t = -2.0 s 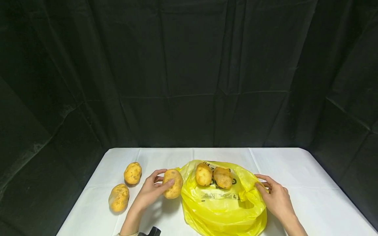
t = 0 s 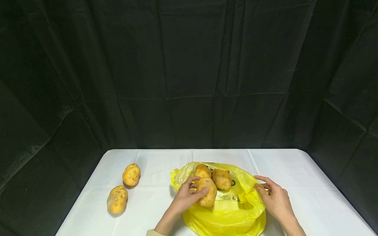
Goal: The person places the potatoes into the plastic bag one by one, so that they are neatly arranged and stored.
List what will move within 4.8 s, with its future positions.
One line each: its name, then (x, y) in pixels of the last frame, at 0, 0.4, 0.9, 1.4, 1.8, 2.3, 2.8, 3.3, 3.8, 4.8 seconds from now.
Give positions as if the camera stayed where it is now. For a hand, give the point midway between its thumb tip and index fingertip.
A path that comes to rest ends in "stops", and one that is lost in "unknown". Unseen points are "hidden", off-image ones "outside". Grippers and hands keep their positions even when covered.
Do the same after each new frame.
yellow potato: (206, 192) (209, 194) (214, 196) (217, 198) (220, 200) (223, 202) (229, 202) (230, 202) stops
left hand: (210, 180) (213, 181) (218, 184) (222, 186) (225, 188) (228, 189) (233, 190) (233, 190) (234, 190) (229, 188)

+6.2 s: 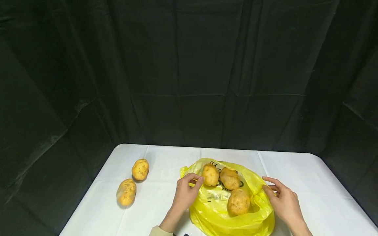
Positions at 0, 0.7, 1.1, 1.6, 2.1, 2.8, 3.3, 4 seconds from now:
yellow potato: (141, 170) (141, 170) (141, 170) (141, 170) (141, 170) (143, 169) (147, 169) (150, 169)
left hand: (210, 176) (189, 167) (181, 165) (168, 161) (160, 161) stops

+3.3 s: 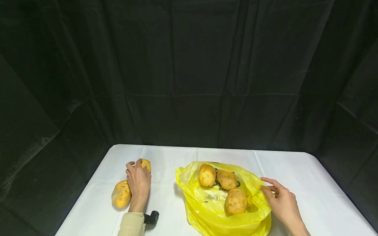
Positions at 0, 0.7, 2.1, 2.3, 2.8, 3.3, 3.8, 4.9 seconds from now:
yellow potato: (143, 170) (146, 170) (164, 173) (166, 173) (169, 172) (171, 171) (177, 173) (192, 181)
left hand: (153, 162) (156, 163) (170, 164) (172, 164) (175, 164) (177, 162) (182, 164) (197, 171)

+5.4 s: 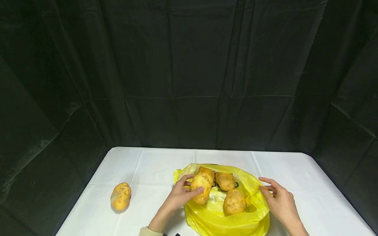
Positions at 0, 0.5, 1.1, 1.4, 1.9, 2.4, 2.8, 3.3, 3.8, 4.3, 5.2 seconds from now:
yellow potato: (201, 188) (208, 193) (212, 198) (214, 199) (217, 200) stops
left hand: (206, 178) (212, 183) (217, 186) (219, 188) (222, 189) (221, 188) (217, 187) (209, 184) (202, 181) (194, 177) (178, 175)

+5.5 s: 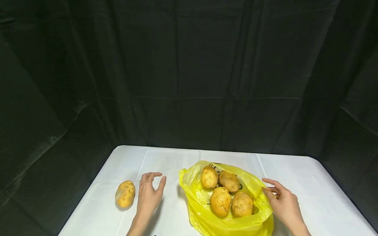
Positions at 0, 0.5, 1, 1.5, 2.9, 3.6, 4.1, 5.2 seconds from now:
yellow potato with a gray patch: (125, 195) (125, 195) (125, 195) (126, 194) (133, 193) (136, 192) (145, 190) (167, 190)
left hand: (171, 173) (159, 172) (146, 175) (133, 179) (141, 182) (146, 179) (153, 177) (174, 178)

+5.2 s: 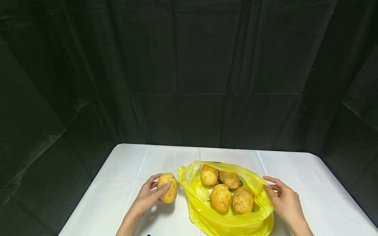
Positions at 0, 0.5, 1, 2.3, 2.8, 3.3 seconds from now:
yellow potato with a gray patch: (167, 188) (176, 187) (185, 186) (200, 188) (201, 193) (202, 195)
left hand: (174, 175) (183, 175) (191, 173) (205, 176) (207, 180) (207, 182)

